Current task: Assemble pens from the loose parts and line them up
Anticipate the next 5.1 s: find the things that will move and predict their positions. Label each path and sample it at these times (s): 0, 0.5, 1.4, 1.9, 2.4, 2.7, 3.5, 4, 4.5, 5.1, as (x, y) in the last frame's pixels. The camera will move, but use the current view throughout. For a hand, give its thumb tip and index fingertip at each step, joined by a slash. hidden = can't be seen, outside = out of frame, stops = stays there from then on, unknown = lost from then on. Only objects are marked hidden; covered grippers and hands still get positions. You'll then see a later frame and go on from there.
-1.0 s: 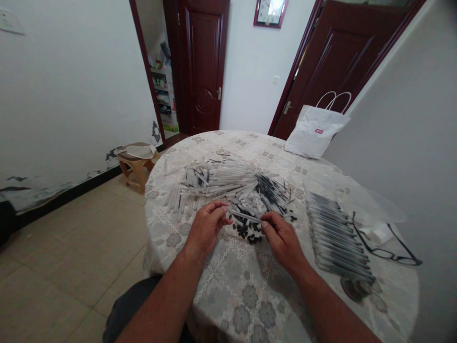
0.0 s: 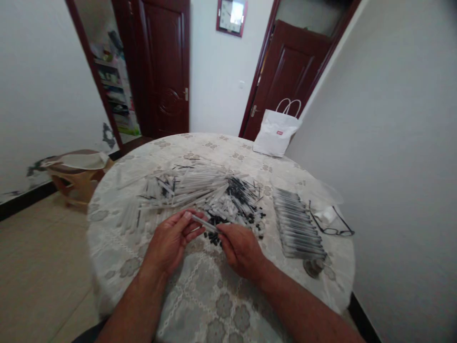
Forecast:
translucent gel pen: (204, 224) (219, 225) (288, 192) stops
translucent pen barrel: hidden hidden hidden hidden hidden hidden (196, 215) (189, 216) (187, 214) (178, 215)
pen ink refill: hidden hidden hidden hidden hidden hidden hidden (242, 207) (242, 207) (219, 227)
left hand: (196, 213)/(199, 214) (208, 218)/(211, 215) (203, 216)/(202, 217) (198, 215)/(200, 217) (197, 215)/(199, 218) (196, 215)/(200, 218) (206, 220)/(209, 219) (194, 214)/(194, 217) (197, 215)/(198, 218) (186, 212)/(187, 216)
right hand: (223, 239)/(216, 230) (222, 233)/(218, 232) (292, 196)/(289, 196) (287, 196)/(283, 195) (227, 202)/(222, 202) (222, 200)/(221, 202) (236, 210)/(232, 205) (248, 219)/(251, 221) (251, 218)/(251, 219) (236, 235)/(238, 240)

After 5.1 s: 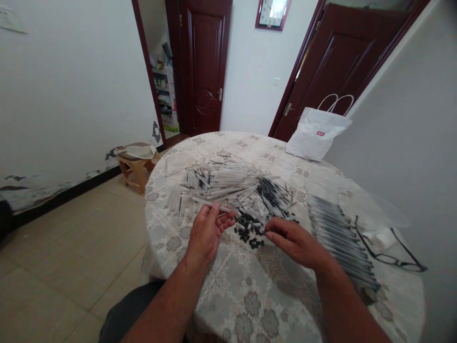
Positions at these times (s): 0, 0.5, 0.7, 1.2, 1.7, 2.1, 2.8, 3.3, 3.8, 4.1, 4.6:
translucent pen barrel: (214, 205) (221, 206) (225, 210) (222, 209) (222, 210) (225, 211) (228, 212) (230, 213) (232, 217) stops
small black pen end plug: hidden hidden hidden hidden (247, 234) (251, 225) (250, 220) (250, 220) stops
left hand: (221, 203)/(221, 207) (232, 209)/(231, 212) (235, 210)/(233, 214) (228, 206)/(227, 211) (227, 207)/(224, 209) (232, 211)/(230, 211) (238, 215)/(236, 213) (241, 216)/(239, 215) stops
right hand: (267, 234)/(269, 240) (262, 230)/(260, 229) (265, 230)/(259, 225) (261, 225)/(260, 225) (249, 238)/(252, 238) (252, 227)/(251, 228) (249, 222)/(251, 221) (251, 222)/(250, 220) (256, 219)/(253, 234) (253, 224)/(253, 233) (256, 222)/(254, 239)

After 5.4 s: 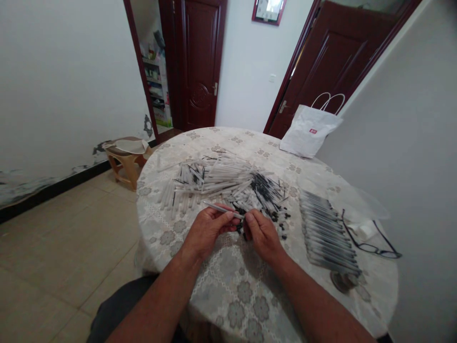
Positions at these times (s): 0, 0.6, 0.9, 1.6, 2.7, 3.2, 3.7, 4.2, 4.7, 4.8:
translucent pen barrel: (225, 211) (226, 209) (225, 209) (252, 201) (249, 214) (251, 212) (255, 208) (248, 210) stops
clear pen cap: hidden hidden hidden hidden hidden hidden (233, 206) (224, 197) (228, 201) (228, 201)
right hand: (248, 217)/(245, 227) (246, 218)/(244, 222) (246, 217)/(245, 228) (272, 210)/(266, 207) (270, 225)/(264, 221) (269, 222)/(263, 218) (273, 218)/(268, 214) (267, 225)/(263, 220) (263, 226)/(259, 221) (262, 227)/(259, 221)

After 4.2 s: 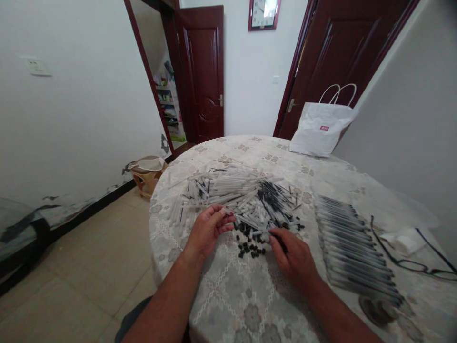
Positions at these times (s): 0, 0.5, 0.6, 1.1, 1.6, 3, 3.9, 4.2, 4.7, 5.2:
translucent pen barrel: (252, 224) (250, 226) (249, 226) (247, 225) (271, 257) hidden hidden hidden hidden hidden
translucent pen barrel: hidden hidden hidden hidden hidden hidden hidden (249, 216) (225, 211) (220, 206)
left hand: (227, 211)/(224, 210) (232, 214)/(230, 214) (232, 214)/(230, 215) (234, 214)/(231, 213) (252, 263)/(256, 251) (222, 204)/(221, 207) (222, 207)/(223, 209) (239, 228)/(244, 218) (230, 212)/(232, 217) (228, 209)/(227, 211)
right hand: (273, 240)/(269, 234) (269, 242)/(265, 235) (269, 243)/(264, 236) (266, 238)/(262, 241) (286, 261)/(284, 260) (273, 228)/(271, 224) (247, 207)/(244, 207) (255, 208)/(254, 200) (272, 218)/(269, 215) (282, 225)/(285, 228)

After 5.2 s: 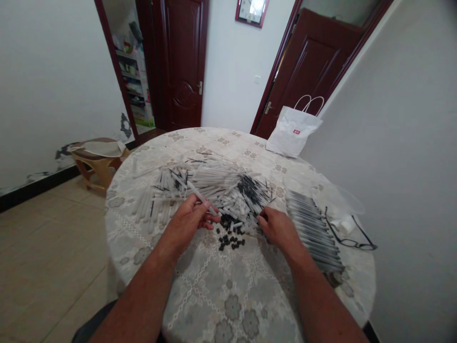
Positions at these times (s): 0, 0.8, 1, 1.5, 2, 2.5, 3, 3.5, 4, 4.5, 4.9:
translucent pen barrel: (202, 198) (196, 197) (196, 197) (212, 211) (199, 205) (198, 203) (209, 208) (211, 208) (211, 210) (215, 212) (215, 212)
pen ink refill: (252, 209) (230, 217) (228, 218) (228, 221) hidden hidden hidden hidden hidden hidden hidden
small black pen end plug: hidden hidden hidden hidden hidden (241, 237) (233, 220) (233, 218) (233, 219) (238, 221) hidden
left hand: (212, 202)/(210, 204) (203, 197)/(201, 200) (205, 197)/(203, 201) (223, 213)/(220, 215) (204, 200)/(203, 203) (209, 202)/(206, 203) (219, 211)/(216, 209) (221, 212)/(217, 209) (225, 214)/(220, 213) (227, 215)/(222, 215) (227, 216)/(223, 217)
right hand: (260, 217)/(262, 220) (244, 231)/(244, 236) (242, 234)/(242, 238) (239, 230)/(233, 223) (241, 229)/(239, 230) (245, 239)/(244, 244) (234, 222)/(238, 222) (232, 224)/(234, 219) (235, 223)/(236, 218) (242, 219)/(237, 234) (240, 221)/(237, 234)

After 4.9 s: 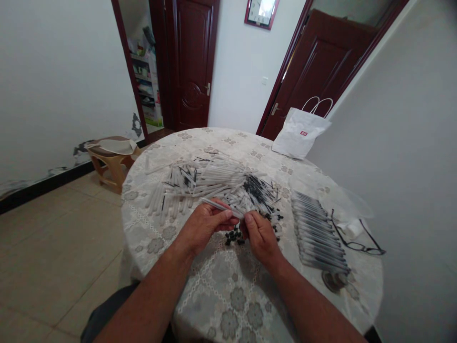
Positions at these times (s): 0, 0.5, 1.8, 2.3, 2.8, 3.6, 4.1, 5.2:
translucent pen barrel: (224, 208) (222, 208) (223, 209) (228, 210) (254, 195) (246, 198) (235, 205) (229, 211)
clear pen cap: hidden hidden hidden hidden hidden (230, 211) (214, 198) (215, 200)
left hand: (235, 212)/(231, 212) (235, 211)/(231, 212) (236, 214)/(231, 214) (240, 219)/(238, 220) (236, 229)/(238, 226) (230, 213)/(234, 210) (215, 196)/(216, 195) (218, 197)/(220, 195)
right hand: (247, 217)/(243, 229) (247, 218)/(243, 231) (245, 219)/(245, 233) (243, 224)/(241, 224) (262, 209)/(260, 207) (259, 210)/(256, 210) (256, 215)/(252, 215) (242, 222)/(243, 227)

